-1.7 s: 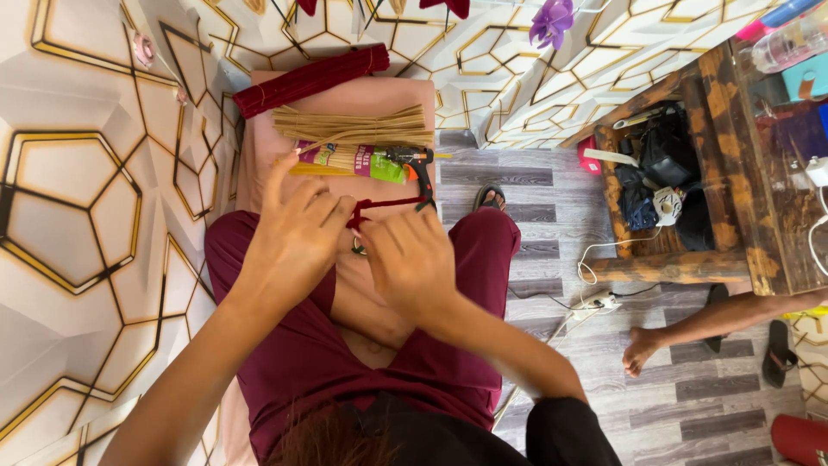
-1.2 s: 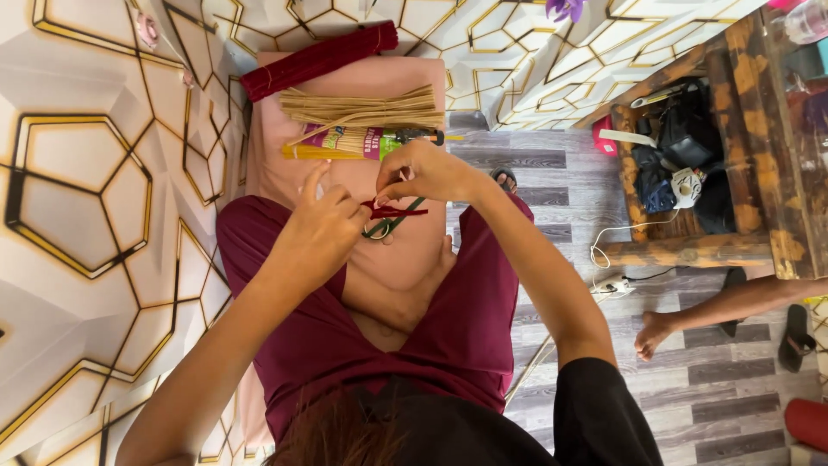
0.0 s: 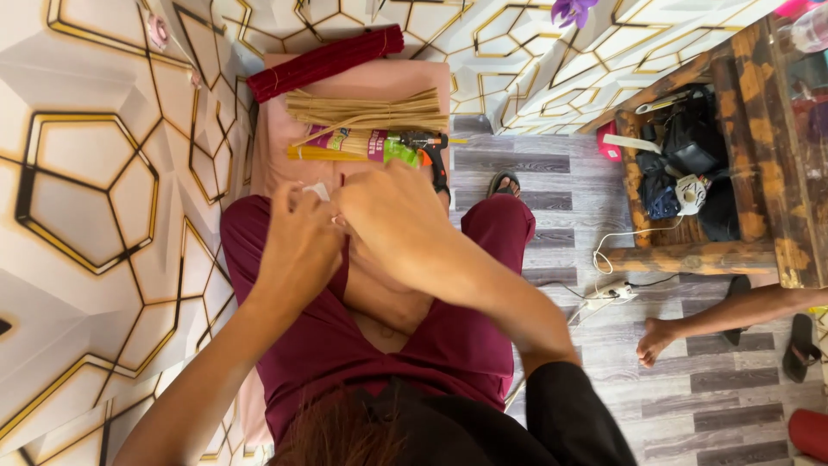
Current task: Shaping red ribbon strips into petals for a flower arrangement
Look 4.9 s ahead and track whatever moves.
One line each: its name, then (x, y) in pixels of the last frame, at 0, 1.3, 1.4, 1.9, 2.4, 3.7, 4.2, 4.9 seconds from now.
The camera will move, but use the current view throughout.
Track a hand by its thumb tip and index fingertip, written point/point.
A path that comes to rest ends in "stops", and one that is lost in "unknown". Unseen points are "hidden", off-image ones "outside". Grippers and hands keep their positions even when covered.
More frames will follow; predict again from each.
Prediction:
red pipe-cleaner petal with stem: hidden (357, 225) (357, 224) (396, 272) (393, 237) (396, 225) (415, 254) (401, 231)
left hand: (341, 228)/(338, 227) (355, 230)/(364, 224) (353, 230)/(363, 223) (395, 282)/(411, 273) (389, 235)/(407, 235) (400, 224)/(400, 219) (405, 251)/(415, 271) (403, 236)/(406, 232)
right hand: (342, 217)/(358, 221) (371, 226)/(372, 220) (372, 227)/(372, 220) (405, 278)/(386, 247) (404, 241)/(402, 234) (411, 214)/(412, 211) (422, 246)/(425, 241) (414, 222)/(415, 218)

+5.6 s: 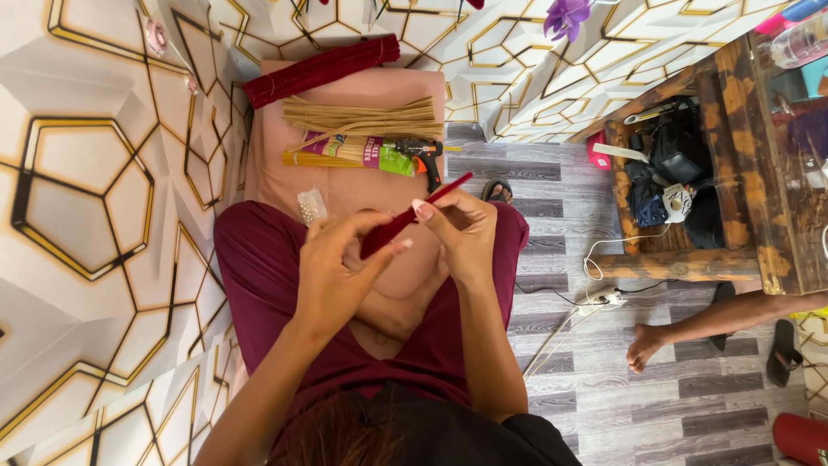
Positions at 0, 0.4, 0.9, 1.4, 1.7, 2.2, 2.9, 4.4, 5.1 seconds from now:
red pipe-cleaner petal with stem: (395, 227) (393, 241) (391, 252) (376, 218) (376, 219) (376, 214) (368, 213) (378, 220) (382, 220)
left hand: (406, 247)/(392, 220) (385, 243)/(391, 244) (389, 248)/(399, 253) (377, 202)/(376, 208) (389, 213)/(385, 202) (384, 202)/(380, 191) (348, 192)/(369, 188) (387, 214)/(366, 178) (384, 220)/(380, 210)
right hand: (414, 208)/(423, 217) (410, 239)/(419, 229) (412, 260)/(402, 250) (395, 236)/(394, 232) (392, 240)/(394, 235) (390, 231)/(388, 231) (382, 236)/(387, 222) (384, 248)/(388, 240) (385, 251)/(390, 235)

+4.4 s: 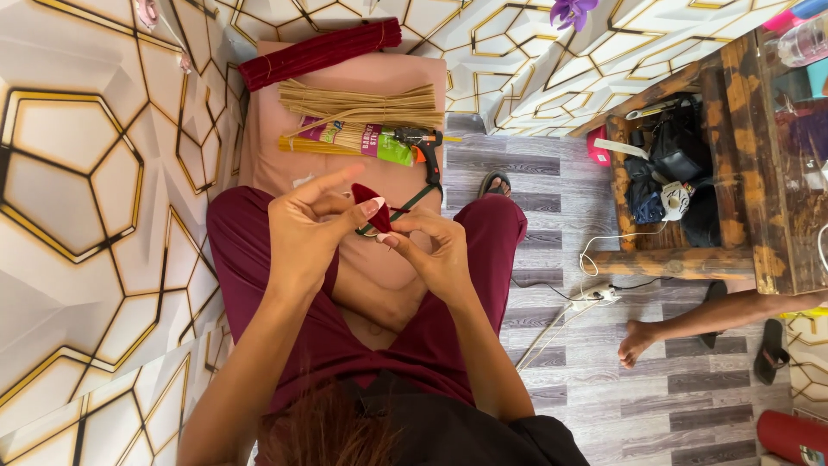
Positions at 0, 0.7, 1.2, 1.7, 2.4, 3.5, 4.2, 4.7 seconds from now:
left hand: (384, 205)/(363, 168) (380, 212)/(376, 202) (366, 212)/(362, 209) (368, 216)/(368, 213) (378, 215)/(371, 212) (384, 213)/(382, 220) (363, 185)/(368, 194) (343, 197)/(350, 201)
right hand: (380, 240)/(384, 232) (380, 243)/(386, 227) (373, 227)/(377, 226) (383, 221)/(386, 224) (376, 226)/(378, 222) (387, 221)/(381, 217) (373, 230)/(382, 201) (381, 230)/(379, 223)

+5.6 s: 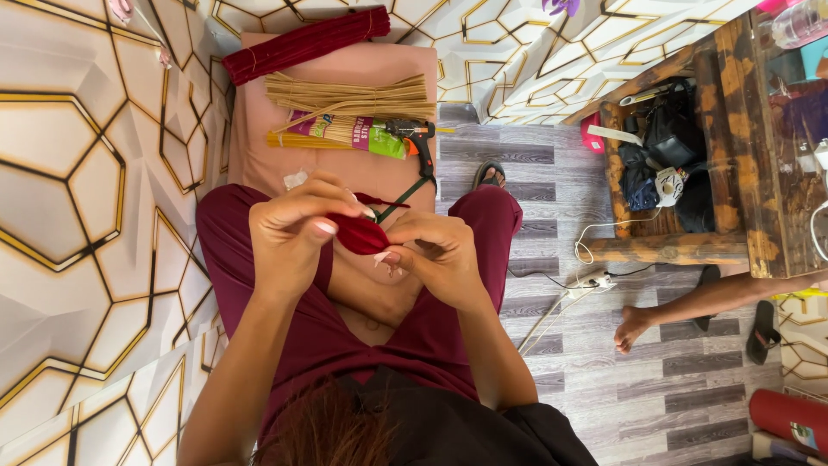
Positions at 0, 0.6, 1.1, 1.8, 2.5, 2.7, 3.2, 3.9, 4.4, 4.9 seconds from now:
red pipe-cleaner petal with stem: (361, 234) (354, 211) (353, 211) (369, 246) (366, 203) (362, 199) (333, 219) stops
bundle of red pipe cleaners: (305, 44) (305, 44) (305, 44) (305, 44) (305, 44) (305, 44) (305, 44) (287, 105) (375, 196) (231, 208)
left hand: (336, 224)/(359, 217) (334, 207)/(330, 184) (351, 210)/(340, 188) (364, 227)/(361, 235) (270, 235)/(260, 216) (270, 233)/(257, 215) (254, 213)/(235, 192) (264, 145)/(251, 141) (346, 257)/(338, 238) (347, 236)/(315, 203)
right hand: (379, 252)/(381, 253) (374, 230)/(373, 226) (370, 237)/(369, 223) (381, 271)/(378, 263) (391, 216)/(390, 211) (395, 209)/(396, 204) (435, 235)/(433, 222) (430, 263)/(426, 251) (344, 207)/(356, 184) (360, 196)/(343, 186)

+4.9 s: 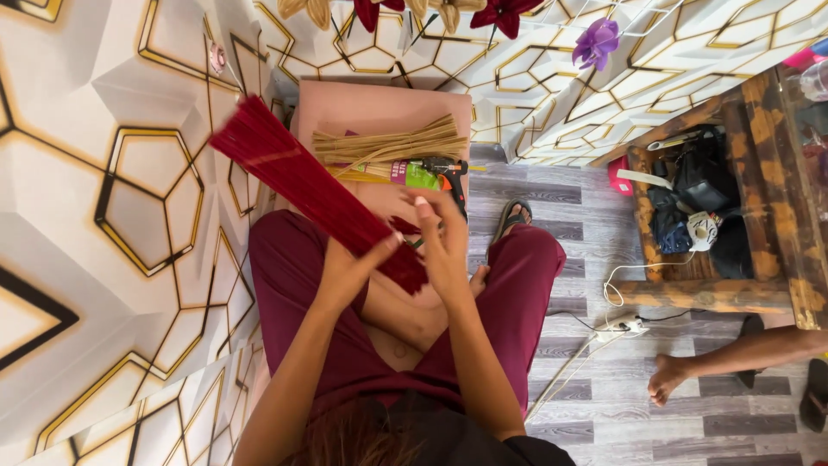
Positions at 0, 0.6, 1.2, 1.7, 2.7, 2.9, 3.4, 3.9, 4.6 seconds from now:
bundle of red pipe cleaners: (323, 198) (311, 125) (328, 121) (342, 128) (314, 115) (306, 96) (327, 89) stops
single red pipe cleaner: hidden hidden hidden (410, 154) (446, 243) (445, 244) (421, 231) (387, 241) (392, 264)
single red pipe cleaner: hidden hidden hidden (396, 156) (441, 230) (441, 227) (422, 207) (392, 217) (405, 249)
left hand: (401, 238)/(372, 209) (370, 172)/(369, 165) (375, 179)/(373, 188) (375, 180)/(373, 197) (317, 151)/(302, 140) (315, 118)/(300, 99) (383, 210)/(385, 209) (353, 214)/(349, 214) (324, 225)/(335, 217)
right hand: (419, 200)/(404, 192) (396, 252)/(402, 240) (386, 242)/(390, 233) (412, 231)/(412, 229) (502, 300)/(496, 289) (490, 299)/(486, 288) (472, 275)/(471, 273) (448, 266)/(446, 261) (442, 283)/(439, 272)

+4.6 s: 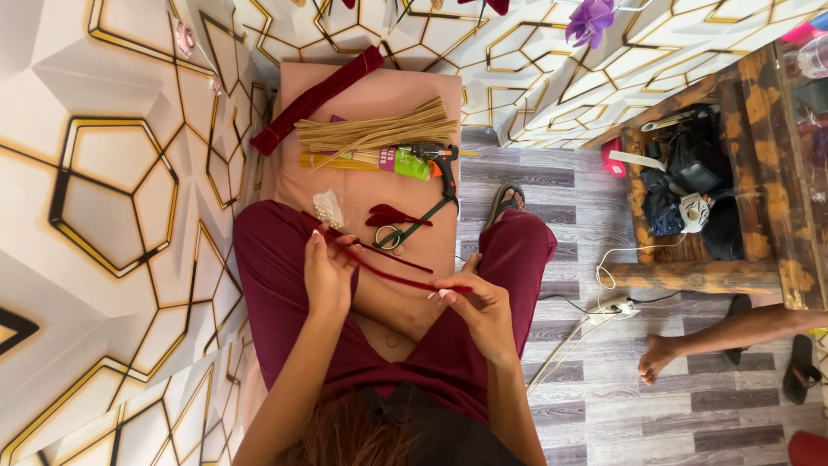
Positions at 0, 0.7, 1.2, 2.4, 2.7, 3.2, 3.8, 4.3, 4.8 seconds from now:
single red pipe cleaner: (386, 276) (376, 297) (383, 296) (364, 293) (368, 302) (369, 304) (364, 309) stops
left hand: (314, 235)/(326, 226) (352, 266)/(378, 272) (363, 261)/(399, 243) (384, 257)/(391, 254) (386, 261)/(393, 258) (381, 262)/(392, 262) (381, 267)/(393, 264) (377, 255)/(396, 253) (381, 263)/(397, 262)
right hand: (437, 296)/(434, 285) (393, 242)/(382, 232) (392, 249)/(388, 245) (383, 240)/(392, 224) (391, 241)/(393, 225) (378, 251)/(386, 225) (379, 256)/(386, 239) (385, 252)/(394, 243) (396, 259)/(401, 242)

